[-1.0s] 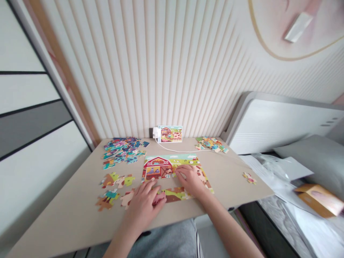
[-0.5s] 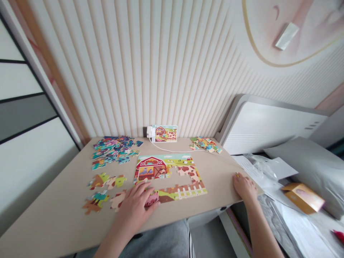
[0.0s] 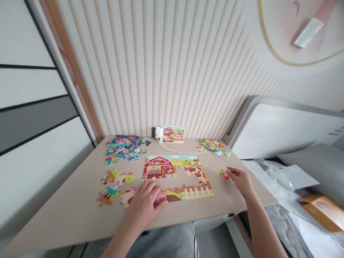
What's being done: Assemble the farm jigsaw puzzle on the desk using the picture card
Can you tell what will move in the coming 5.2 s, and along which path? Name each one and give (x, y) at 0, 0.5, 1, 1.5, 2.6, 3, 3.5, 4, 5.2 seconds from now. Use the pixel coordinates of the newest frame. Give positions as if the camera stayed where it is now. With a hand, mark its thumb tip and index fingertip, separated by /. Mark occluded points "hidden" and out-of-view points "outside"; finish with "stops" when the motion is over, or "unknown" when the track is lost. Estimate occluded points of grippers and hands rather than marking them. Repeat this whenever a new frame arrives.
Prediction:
yellow and pink puzzle piece: (225, 176) (182, 170) (181, 172) (179, 170) stops
teal and brown farmer puzzle piece: (107, 196) (107, 196) (107, 196) (107, 196) (107, 196) (108, 193) (108, 196) (108, 201) (174, 180)
left hand: (163, 199)/(163, 191) (163, 200)/(163, 191) (163, 200)/(164, 190) (163, 200)/(164, 190) (159, 204)/(165, 196) (117, 194)/(112, 174) (110, 203)/(109, 188) (109, 200)/(108, 186) (154, 202)/(160, 198)
right hand: (227, 171)/(227, 169) (182, 168)/(183, 168) (185, 170)/(184, 170) (181, 173)/(180, 170) (202, 165)/(200, 166) (201, 166)/(201, 166) (201, 166)/(201, 166) (201, 165)/(202, 165) (180, 178)/(177, 176)

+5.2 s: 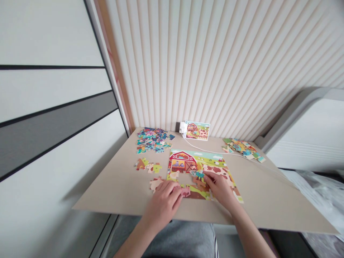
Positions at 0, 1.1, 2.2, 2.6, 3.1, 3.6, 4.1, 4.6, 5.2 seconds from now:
brown-spotted cow puzzle piece: (156, 184) (156, 184) (156, 184) (156, 184) (157, 185) (174, 183) (197, 189) (205, 188) (228, 176)
left hand: (180, 195)/(185, 193) (177, 195)/(183, 190) (142, 171)/(140, 163) (145, 174)/(146, 167) (156, 189)/(158, 178) (171, 182)/(179, 169) (193, 194)/(199, 174) (190, 192)/(197, 181) (191, 198)/(196, 196)
right hand: (205, 176)/(201, 174) (210, 178)/(205, 178) (237, 181)/(234, 181) (237, 182)/(234, 181) (237, 182)/(234, 181) (226, 184)/(221, 180) (205, 189)/(203, 188) (212, 189)/(211, 184) (231, 171)/(229, 166)

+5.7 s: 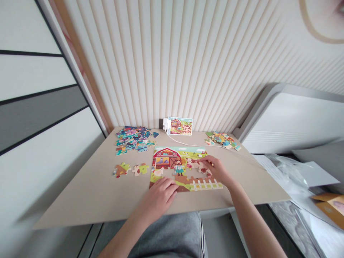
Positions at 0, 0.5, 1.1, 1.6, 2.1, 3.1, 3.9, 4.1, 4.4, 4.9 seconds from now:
green and cream puzzle piece: (140, 169) (140, 169) (140, 169) (140, 169) (140, 169) (141, 170) (174, 173) (180, 171) (175, 172) (192, 168)
left hand: (175, 192)/(180, 189) (176, 193)/(180, 190) (176, 193)/(180, 190) (175, 192)/(179, 190) (148, 182)/(152, 175) (140, 173)/(142, 167) (169, 184)/(166, 173) (158, 179)/(154, 168) (154, 178)/(150, 170) (159, 180)/(158, 173)
right hand: (205, 161)/(200, 160) (206, 168)/(204, 166) (207, 172)/(206, 171) (207, 176)/(204, 173) (211, 175)/(208, 173) (212, 174)/(207, 170) (181, 172)/(178, 171) (187, 167)/(183, 165) (181, 166)/(177, 167) (193, 160)/(191, 158)

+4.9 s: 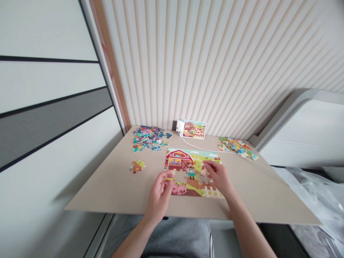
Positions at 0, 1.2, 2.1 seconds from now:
left hand: (172, 181)/(171, 173) (180, 187)/(182, 180) (179, 187)/(183, 181)
right hand: (207, 165)/(204, 163) (209, 170)/(206, 172) (206, 181)/(202, 181)

